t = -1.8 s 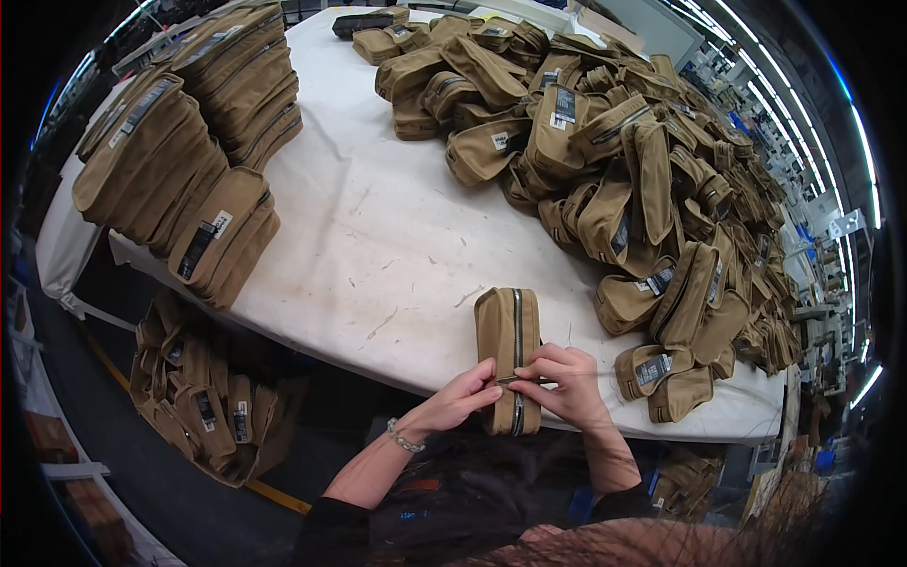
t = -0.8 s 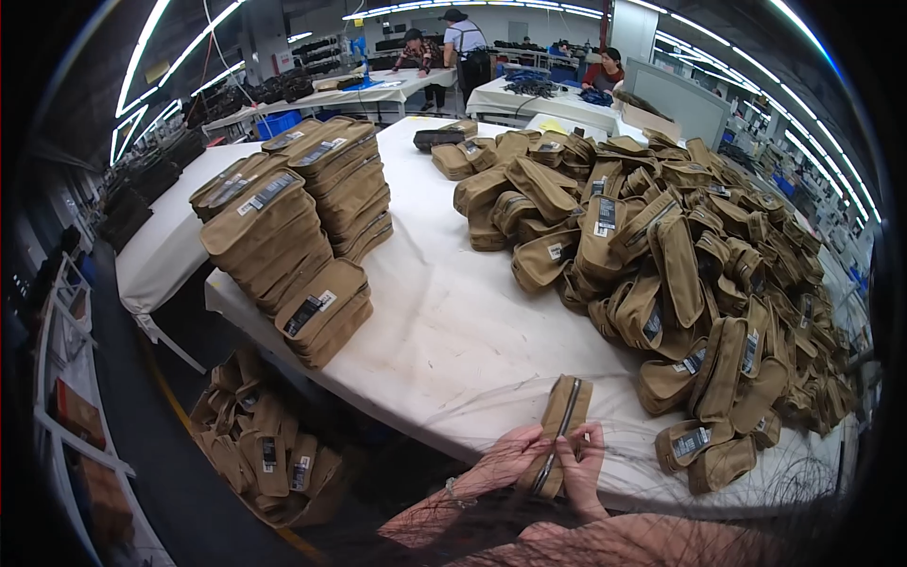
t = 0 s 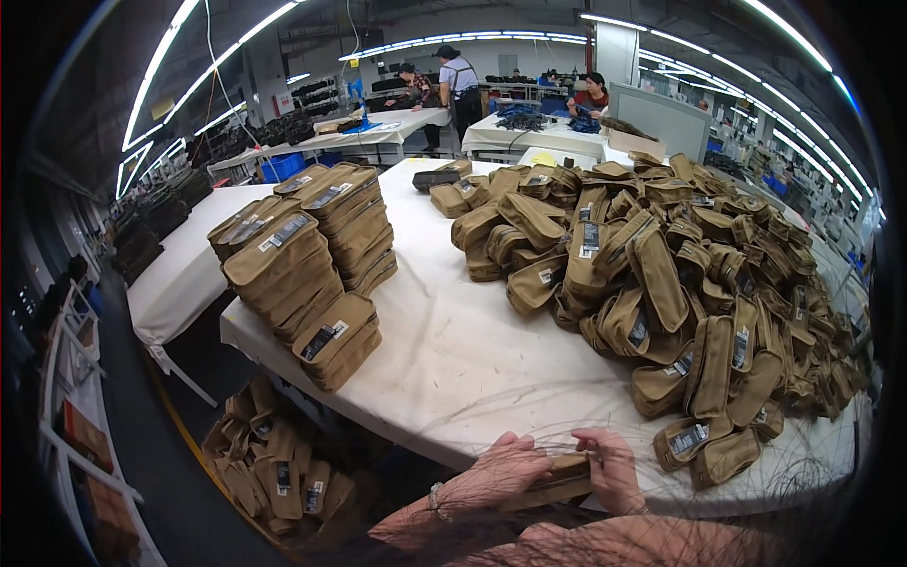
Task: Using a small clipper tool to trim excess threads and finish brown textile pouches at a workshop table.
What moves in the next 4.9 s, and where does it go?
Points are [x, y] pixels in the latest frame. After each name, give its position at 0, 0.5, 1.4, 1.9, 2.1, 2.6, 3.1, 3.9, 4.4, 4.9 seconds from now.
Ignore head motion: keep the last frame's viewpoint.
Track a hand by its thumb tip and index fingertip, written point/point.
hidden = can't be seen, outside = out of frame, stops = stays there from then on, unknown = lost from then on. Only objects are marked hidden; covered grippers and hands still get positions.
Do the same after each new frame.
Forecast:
brown zippered pouch: [550, 479] [548, 470] [540, 464] [536, 465] [539, 462] [548, 457] stops
small thread clipper: hidden hidden [555, 458] [555, 467] [562, 460] [563, 481] [557, 479] [554, 480] [554, 483] [562, 482]
left hand: [546, 478]/[537, 473] [540, 456]/[532, 456] [530, 469]/[531, 451] [530, 475]/[525, 465] [535, 470]/[530, 464] stops
right hand: [588, 457]/[575, 436] [568, 465]/[563, 457] [564, 462]/[565, 455] [561, 468]/[564, 461] [569, 462]/[566, 453] [553, 485]/[565, 467] [549, 479]/[560, 466] stops

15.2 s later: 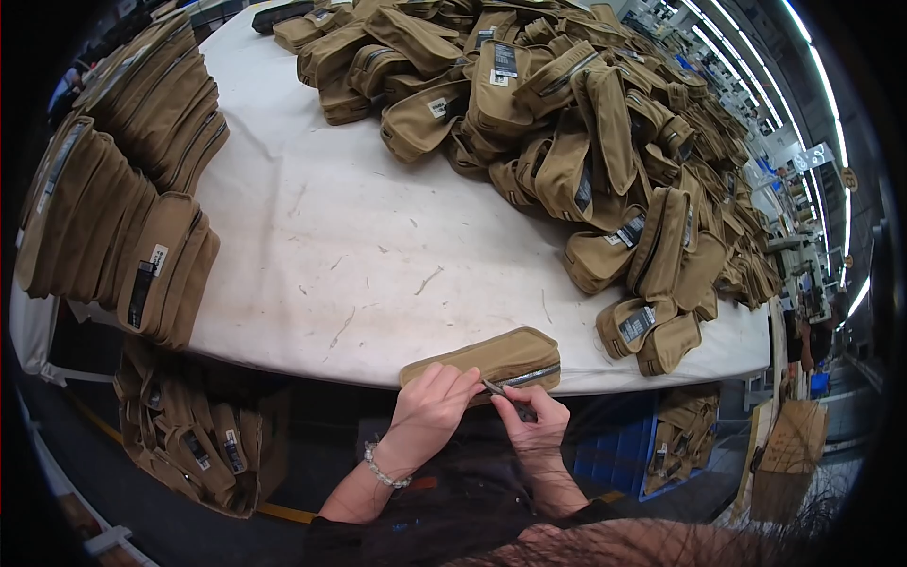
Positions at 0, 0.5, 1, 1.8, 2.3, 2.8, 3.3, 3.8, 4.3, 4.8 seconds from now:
small thread clipper: [510, 400] [513, 398] [512, 399] [508, 396] [506, 395] [505, 392] [505, 391] [504, 389] [512, 387] [596, 410]
right hand: [493, 398]/[508, 392] [496, 396]/[513, 387] [495, 396]/[511, 388] [492, 393]/[507, 386] [489, 392]/[504, 386] [487, 389]/[502, 382] [486, 388]/[501, 380] [486, 385]/[500, 380] [497, 386]/[506, 381] [613, 407]/[583, 405]

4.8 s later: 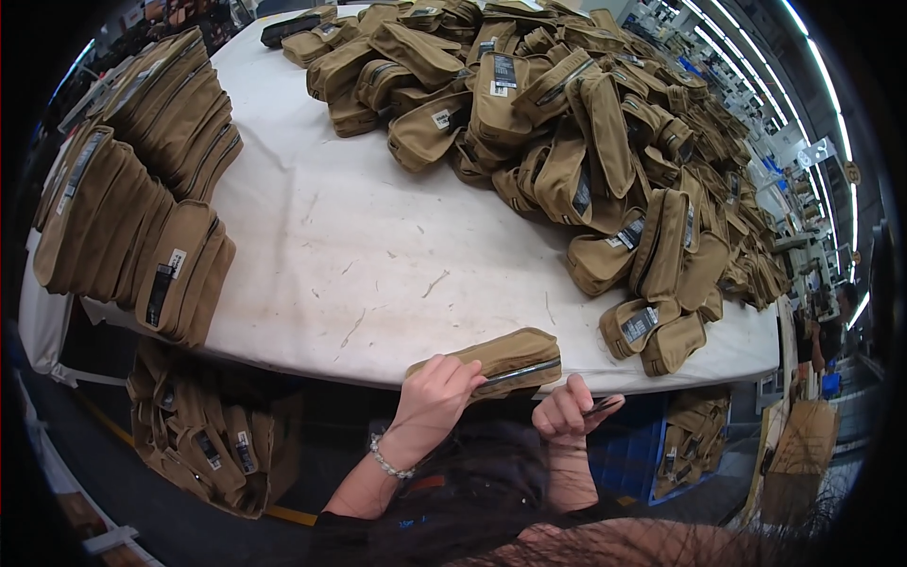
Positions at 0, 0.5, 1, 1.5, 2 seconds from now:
small thread clipper: [597, 407] [516, 397] [505, 398] [504, 400] [512, 410]
right hand: [614, 404]/[584, 403] [500, 396]/[513, 373] [488, 396]/[505, 385] [489, 395]/[503, 389] [494, 411]/[502, 402]

